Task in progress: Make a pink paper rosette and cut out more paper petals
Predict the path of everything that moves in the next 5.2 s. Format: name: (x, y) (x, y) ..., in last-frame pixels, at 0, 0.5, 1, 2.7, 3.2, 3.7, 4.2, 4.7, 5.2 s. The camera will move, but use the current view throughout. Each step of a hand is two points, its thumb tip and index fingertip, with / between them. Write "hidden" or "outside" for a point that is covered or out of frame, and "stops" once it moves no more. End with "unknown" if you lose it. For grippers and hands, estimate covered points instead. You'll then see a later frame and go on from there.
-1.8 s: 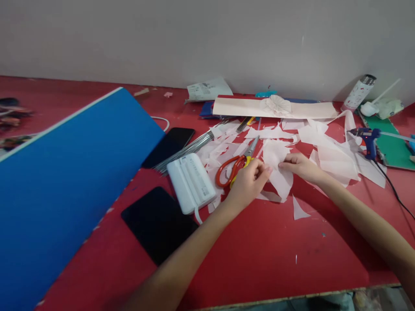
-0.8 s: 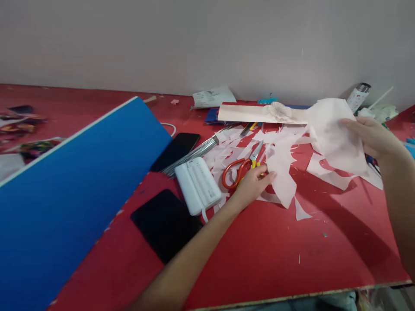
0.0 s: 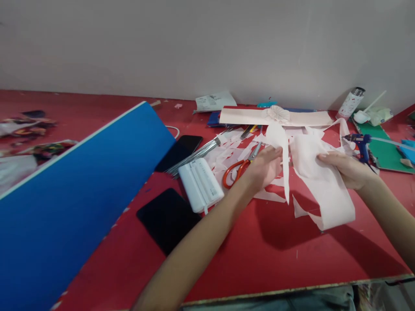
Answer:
pink paper petal template: (281, 149) (278, 125) (264, 121) (229, 131) stops
large pink paper sheet: (322, 180) (319, 188) (315, 186) (318, 212) (329, 200) (340, 193) stops
red and yellow handled scissors: (243, 169) (243, 169) (243, 169) (247, 164) (245, 163) (243, 162) (280, 170) (279, 169) (275, 161)
left hand: (287, 146)/(286, 156) (283, 136)/(281, 141) (269, 130)/(268, 137) (242, 169)/(237, 171) unknown
right hand: (314, 158)/(311, 166) (312, 168)/(311, 177) (316, 178)/(314, 184) (303, 175)/(304, 178) (318, 167)/(319, 169) (332, 163)/(334, 163) (334, 162)/(335, 162) (330, 164)/(331, 163) (332, 163)/(335, 164)

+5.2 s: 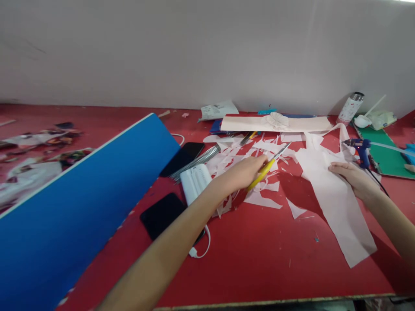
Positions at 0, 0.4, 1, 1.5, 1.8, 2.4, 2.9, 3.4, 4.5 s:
pink paper petal template: (219, 140) (219, 140) (219, 139) (260, 164) (275, 177) (276, 176) (274, 177) (269, 175) (300, 155)
large pink paper sheet: (334, 201) (325, 199) (302, 213) (305, 221) (310, 226) (309, 226) (306, 222) (301, 221) (306, 184)
red and yellow handled scissors: (267, 168) (265, 173) (258, 175) (258, 175) (258, 175) (258, 175) (258, 175) (258, 175) (250, 172)
left hand: (265, 171)/(266, 170) (269, 171)/(261, 169) (233, 137)/(228, 145) (276, 177)/(284, 173) (288, 194)/(294, 190) (288, 197)/(296, 190) (277, 167)/(280, 163) (283, 169)/(276, 176) (246, 176)/(246, 165)
right hand: (327, 170)/(331, 171) (322, 165)/(325, 164) (296, 174)/(300, 173) (294, 174)/(300, 179) (291, 175)/(296, 178) (288, 179)/(288, 176) (294, 174)/(292, 171) (289, 165)/(287, 165) (309, 147)/(310, 149)

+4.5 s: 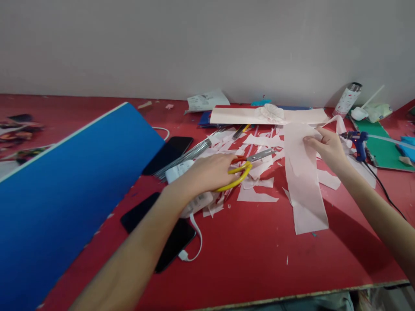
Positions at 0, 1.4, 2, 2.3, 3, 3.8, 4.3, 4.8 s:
large pink paper sheet: (304, 180) (305, 172) (306, 170) (306, 170) (306, 168) (305, 167) stops
red and yellow handled scissors: (244, 168) (260, 182) (264, 180) (265, 181) (273, 181) (274, 180) (281, 180) (281, 179)
left hand: (240, 173)/(240, 161) (260, 189)/(260, 178) (257, 185)/(259, 180) (253, 185)/(257, 183) (273, 185)/(275, 175) (269, 183)/(274, 173) (278, 183)/(279, 175) (275, 182)/(275, 178)
right hand: (306, 140)/(308, 143) (308, 134)/(309, 136) (307, 133)/(311, 137) (308, 133)/(310, 136) (307, 133)/(307, 135) (308, 133)/(307, 133) (307, 133)/(315, 137) (307, 132)/(308, 129)

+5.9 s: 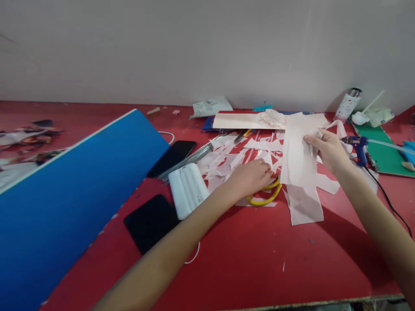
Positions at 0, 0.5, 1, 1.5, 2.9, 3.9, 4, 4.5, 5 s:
pink paper petal template: (299, 149) (290, 161) (292, 163) (287, 169) (292, 148) (307, 130) stops
large pink paper sheet: (299, 162) (290, 171) (292, 172) (287, 175) (287, 154) (303, 136) stops
red and yellow handled scissors: (268, 190) (259, 183) (259, 183) (259, 183) (271, 187) (256, 167) (260, 170) stops
left hand: (272, 172)/(269, 176) (290, 172)/(288, 180) (291, 182)/(289, 190) (285, 182)/(286, 189) (265, 179)/(262, 181) (249, 182)/(257, 163) (252, 183)/(259, 163) (255, 180)/(261, 168) (254, 178)/(259, 163)
right hand: (304, 138)/(306, 140) (290, 148)/(295, 152) (291, 148)/(296, 155) (285, 165)/(284, 164) (293, 151)/(292, 150) (311, 136)/(311, 131) (310, 136)/(310, 132) stops

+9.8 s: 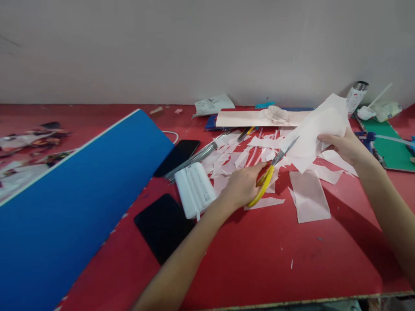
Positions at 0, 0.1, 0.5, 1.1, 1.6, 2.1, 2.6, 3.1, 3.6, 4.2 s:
pink paper petal template: (316, 130) (316, 131) (312, 134) (313, 133) (311, 136) (311, 135) (310, 136) (307, 141) stops
large pink paper sheet: (312, 139) (311, 139) (308, 142) (308, 141) (307, 143) (306, 143) (307, 144) (304, 149) stops
right hand: (317, 137)/(317, 131) (316, 137)/(316, 131) (313, 140)/(312, 134) (314, 139)/(312, 134) (311, 141)/(309, 134) (312, 141)/(309, 133) (311, 141)/(309, 135) (308, 146)/(307, 140) (308, 147)/(307, 142) (308, 148)/(308, 143)

